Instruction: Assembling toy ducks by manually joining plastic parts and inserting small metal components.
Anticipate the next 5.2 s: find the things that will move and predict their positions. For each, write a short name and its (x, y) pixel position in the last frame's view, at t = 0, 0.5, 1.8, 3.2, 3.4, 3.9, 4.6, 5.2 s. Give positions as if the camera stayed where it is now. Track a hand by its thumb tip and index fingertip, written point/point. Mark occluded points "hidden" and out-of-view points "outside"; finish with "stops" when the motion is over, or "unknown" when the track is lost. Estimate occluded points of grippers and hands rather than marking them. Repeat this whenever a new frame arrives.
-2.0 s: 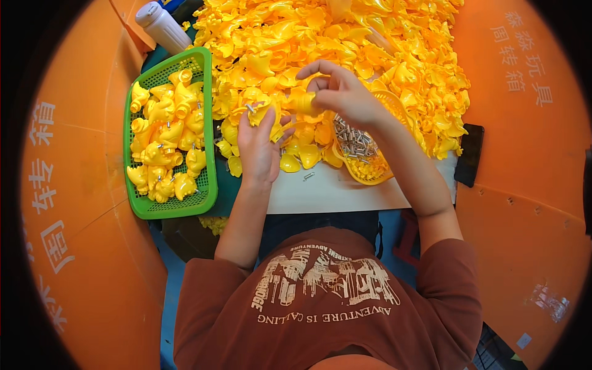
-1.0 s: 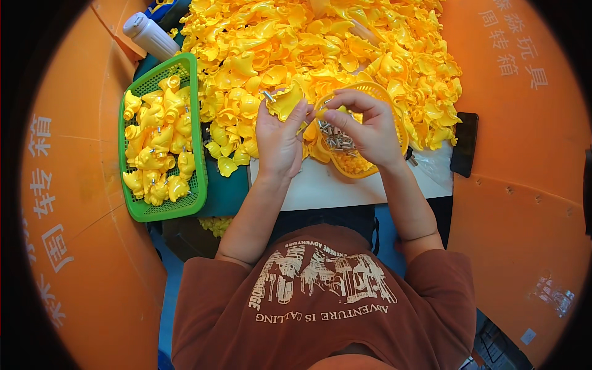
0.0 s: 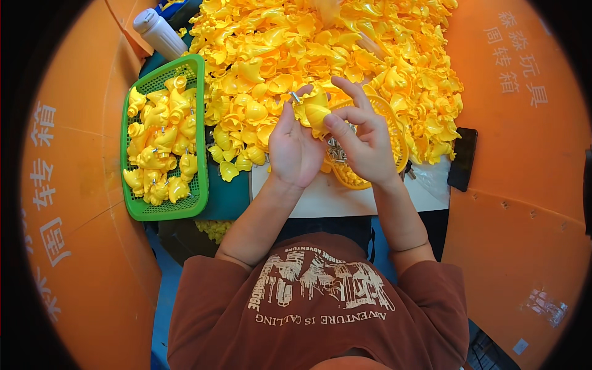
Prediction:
yellow duck shell half with metal pin: (307, 104) (317, 104) (322, 101) (299, 111) (309, 114) (316, 122) (320, 122) (323, 115)
yellow duck shell half: (317, 116) (319, 118) (320, 118) (312, 110) (317, 117) (323, 126) (326, 127) (327, 117)
left hand: (282, 104)/(307, 88) (289, 105)/(317, 91) (293, 105)/(321, 90) (271, 96)/(300, 89) (288, 96)/(320, 91) (287, 102)/(324, 95) (295, 105)/(322, 97) (336, 131)/(325, 98)
right hand: (326, 125)/(326, 125) (327, 123)/(322, 127) (324, 129)/(323, 128) (329, 87)/(318, 82) (332, 109)/(329, 79) (332, 155)/(330, 109) (333, 155)/(333, 110) (353, 120)/(346, 87)

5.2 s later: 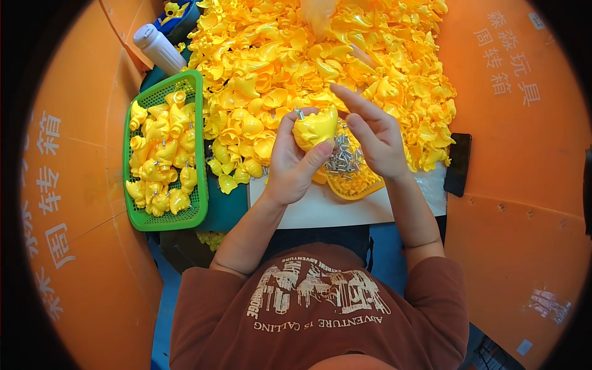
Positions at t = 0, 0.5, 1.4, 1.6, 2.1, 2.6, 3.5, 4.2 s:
yellow duck shell half with metal pin: (313, 129) (316, 138) (316, 117) (322, 114) (321, 121) (317, 120) (312, 118) (309, 144)
yellow duck shell half: (316, 130) (319, 140) (319, 119) (325, 116) (325, 123) (320, 122) (315, 118) (312, 146)
left hand: (326, 144)/(315, 112) (322, 157)/(317, 118) (322, 129)/(311, 97) (307, 119)/(311, 97) (313, 124)/(312, 105) (313, 123)/(305, 104) (301, 111)/(301, 104) (304, 134)/(308, 123)
right hand: (341, 132)/(334, 100) (342, 124)/(327, 111) (340, 105)/(331, 95) (336, 115)/(327, 88) (329, 129)/(322, 106) (328, 127)/(318, 102) (314, 136)/(310, 94) (320, 125)/(310, 124)

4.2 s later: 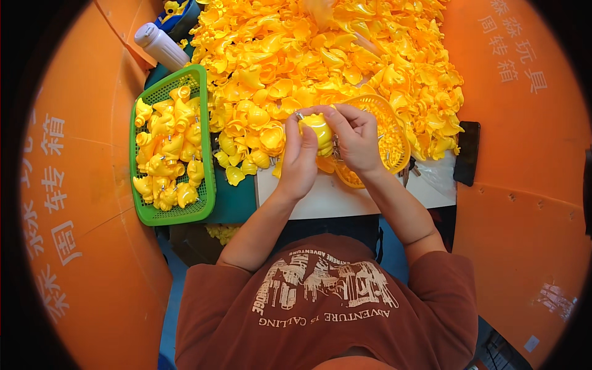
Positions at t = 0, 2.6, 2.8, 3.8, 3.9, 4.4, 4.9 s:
left hand: (310, 122)/(314, 111) (300, 102)/(319, 106) (297, 106)/(315, 114) (301, 109)/(317, 120) (301, 111)/(317, 120) (308, 114)/(322, 124) (302, 112)/(312, 113)
right hand: (325, 112)/(315, 112) (330, 105)/(324, 98) (316, 108)/(311, 103) (321, 111)/(314, 104) (321, 111)/(314, 104) (318, 109)/(312, 104) (365, 129)/(367, 127)

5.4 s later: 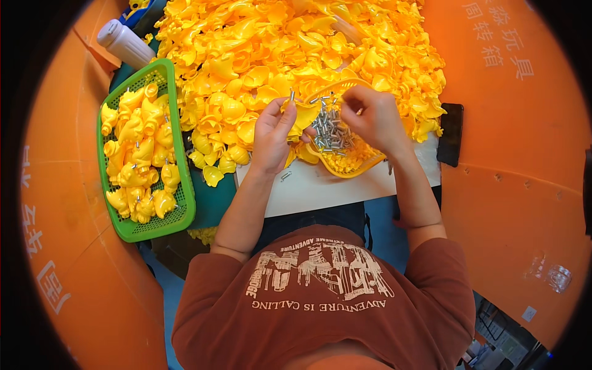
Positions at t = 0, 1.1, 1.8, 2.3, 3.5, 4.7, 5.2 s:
yellow duck shell half: (302, 117) (276, 112) (285, 115) (286, 118) (253, 101) (272, 100) (276, 102)
small metal pin: (292, 95) (265, 97) (276, 93) (277, 95) (247, 91) (268, 88) (270, 91)
left hand: (291, 105)/(299, 103) (282, 102)/(277, 99) (262, 98)/(285, 102) (264, 98)/(285, 104) (253, 94)/(257, 86) (240, 100)/(274, 81) (259, 98)/(279, 81)
right hand: (345, 107)/(349, 103) (310, 105)/(308, 94) (298, 100)/(300, 93) (294, 105)/(294, 97) (287, 99)/(279, 98) (285, 114)/(283, 94) (285, 115)/(284, 98)

